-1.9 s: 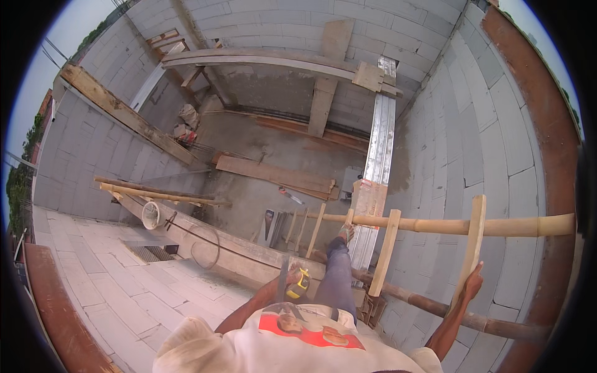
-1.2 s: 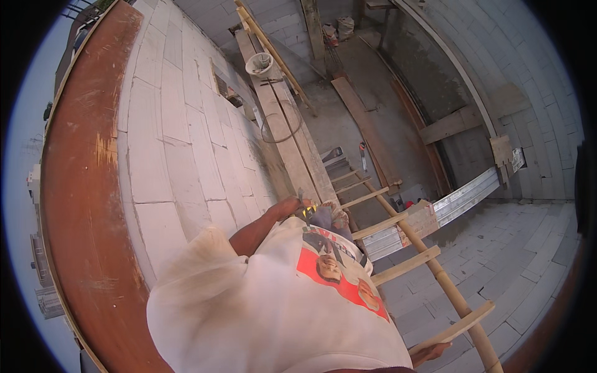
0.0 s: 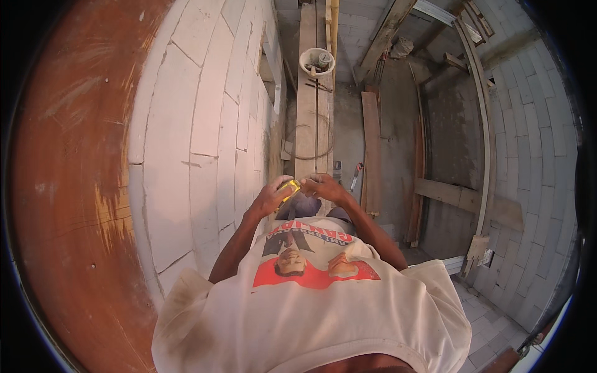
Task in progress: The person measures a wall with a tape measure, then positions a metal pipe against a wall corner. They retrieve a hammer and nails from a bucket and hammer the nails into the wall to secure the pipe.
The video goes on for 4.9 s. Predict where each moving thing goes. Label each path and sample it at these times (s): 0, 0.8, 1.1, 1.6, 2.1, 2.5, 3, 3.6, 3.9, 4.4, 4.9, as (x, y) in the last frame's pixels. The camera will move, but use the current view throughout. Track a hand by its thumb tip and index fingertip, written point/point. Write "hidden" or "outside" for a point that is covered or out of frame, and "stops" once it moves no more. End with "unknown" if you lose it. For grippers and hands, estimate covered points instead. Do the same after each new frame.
yellow tape measure: (288, 189) (260, 155) (245, 103) (239, 43) (208, 11) (181, 1) outside outside outside outside outside
left hand: (292, 190)/(291, 181) (265, 151)/(258, 144) (252, 106)/(246, 109) (241, 35)/(239, 43) (205, 39)/(192, 50) (180, 14)/(165, 18) (175, 9)/(158, 12) outside outside outside outside
right hand: (303, 182)/(303, 188) (276, 116)/(281, 116) outside (238, 13)/(242, 23) outside outside outside stops

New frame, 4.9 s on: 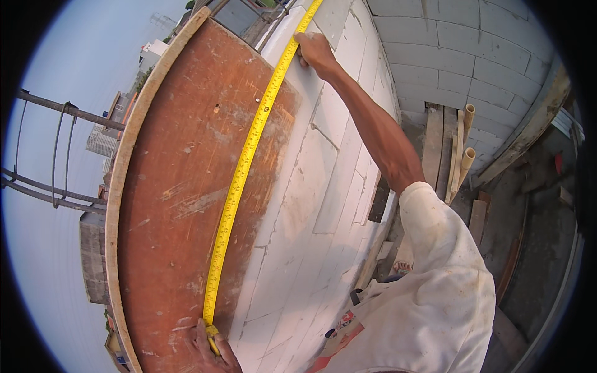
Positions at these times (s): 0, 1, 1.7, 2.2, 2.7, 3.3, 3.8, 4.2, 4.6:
yellow tape measure: (212, 338) (271, 341) (343, 327) (360, 332) (401, 277) (411, 261) (409, 251) stops
left hand: (214, 335)/(200, 324) (279, 339)/(269, 329) (344, 322)/(340, 308) (367, 322)/(361, 316) (384, 309)/(380, 305) (382, 316)/(381, 317) (381, 329)/(380, 332) (379, 327)/(379, 328) (369, 330)/(369, 332)
right hand: (297, 35)/(297, 49) (323, 87)/(320, 102) (358, 301)/(356, 303) (364, 316)/(363, 318) (397, 282)/(398, 278) (409, 269)/(416, 267) (411, 261)/(417, 254) (440, 245)/(449, 240) (426, 228)/(429, 228)

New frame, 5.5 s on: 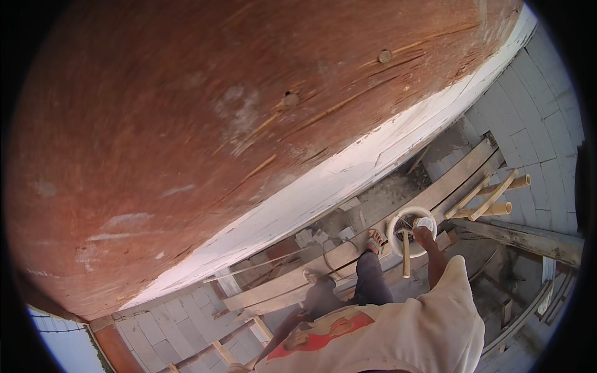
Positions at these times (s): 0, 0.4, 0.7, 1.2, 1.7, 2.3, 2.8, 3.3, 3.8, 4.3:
white bucket with hammer, nails and can: (411, 232) (386, 220) (350, 239) (290, 264) (241, 280) (214, 308) (228, 367) (273, 366) (276, 332) (288, 315)
left hand: (310, 315)/(306, 310) (302, 316)/(300, 314) (312, 326)/(315, 326) (310, 333)/(315, 333) (277, 344)/(282, 342) (234, 355)/(239, 354) (217, 357)/(222, 360) (263, 371)/(266, 366) (281, 342)/(277, 339) (291, 322)/(287, 318)
right hand: (410, 229)/(415, 230) (389, 234)/(393, 232) (317, 244)/(322, 241) (271, 273)/(273, 269) (246, 293)/(247, 290) (217, 311)/(217, 307) (216, 367)/(216, 366) outside outside outside

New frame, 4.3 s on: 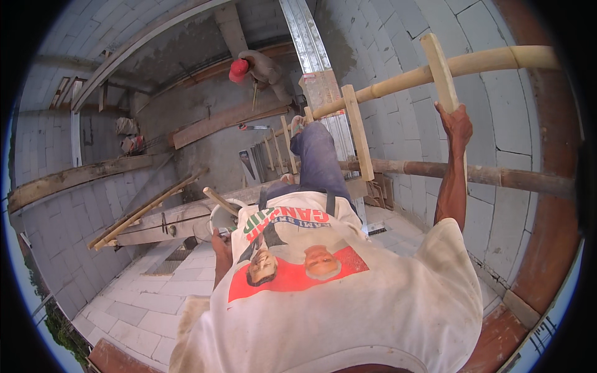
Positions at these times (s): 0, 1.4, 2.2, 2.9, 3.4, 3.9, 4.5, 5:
white bucket with hammer, nails and can: (228, 220) (259, 54) outside outside outside outside stops
long gray metal pipe: hidden hidden hidden hidden (227, 8) (227, 8) (264, 26) outside
left hand: (214, 226)/(220, 226) (238, 50)/(244, 54) outside outside outside outside/(301, 5) (281, 31)/(282, 36) outside/(288, 0)

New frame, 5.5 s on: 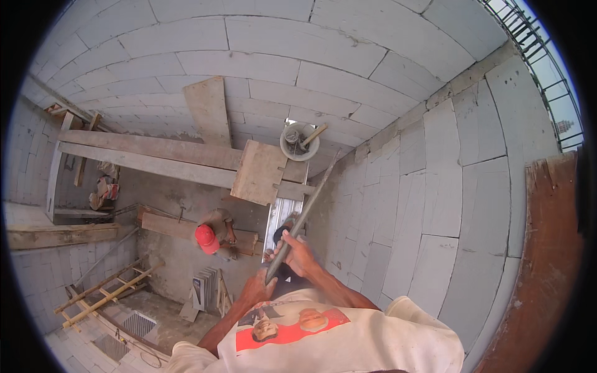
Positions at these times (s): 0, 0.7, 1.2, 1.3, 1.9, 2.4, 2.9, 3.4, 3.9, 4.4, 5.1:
long gray metal pipe: (300, 220) (436, 96) (428, 52) (429, 50) (414, 23) (419, 33) (420, 17) (425, 11) (440, 38) (459, 66) (429, 47)
left hand: (276, 280)/(267, 274) (395, 154)/(386, 168) (425, 65)/(411, 83) (425, 57)/(410, 74) (410, 11)/(389, 22) (451, 34)/(429, 45) (432, 6)/(452, 29) (472, 13)/(487, 42) (493, 54)/(508, 89) (522, 101)/(519, 128) (443, 52)/(435, 74)
right hand: (286, 232)/(283, 237) (443, 103)/(434, 109) (460, 36)/(450, 45) (459, 34)/(451, 42) (447, 5)/(438, 12) (479, 28)/(463, 26) (485, 26)/(465, 16) (501, 37)/(486, 25) (511, 60)/(502, 52) (521, 79)/(517, 77) (482, 41)/(460, 43)

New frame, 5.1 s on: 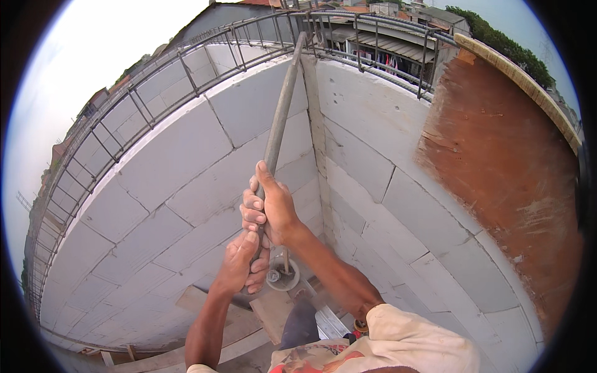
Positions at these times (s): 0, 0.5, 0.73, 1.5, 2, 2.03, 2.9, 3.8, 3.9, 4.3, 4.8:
long gray metal pipe: (272, 157) (250, 137) (219, 125) (205, 113) (206, 110) (206, 111) (221, 123) (253, 141) (256, 147) (283, 173) (248, 153)
left hand: (252, 229)/(266, 246) (211, 184)/(221, 206) (181, 157)/(189, 188) (163, 138)/(162, 167) (164, 135)/(158, 163) (164, 135)/(159, 164) (184, 150)/(180, 185) (231, 185)/(233, 213) (237, 203)/(241, 227) (257, 260)/(261, 276) (212, 207)/(210, 237)
right hand: (266, 159)/(258, 188) (247, 126)/(235, 149) (228, 108)/(212, 129) (209, 97)/(194, 115) (202, 99)/(187, 121) (203, 100)/(187, 122) (231, 106)/(211, 126) (257, 120)/(245, 143) (254, 134)/(246, 160) (268, 193)/(262, 217) (252, 132)/(236, 157)

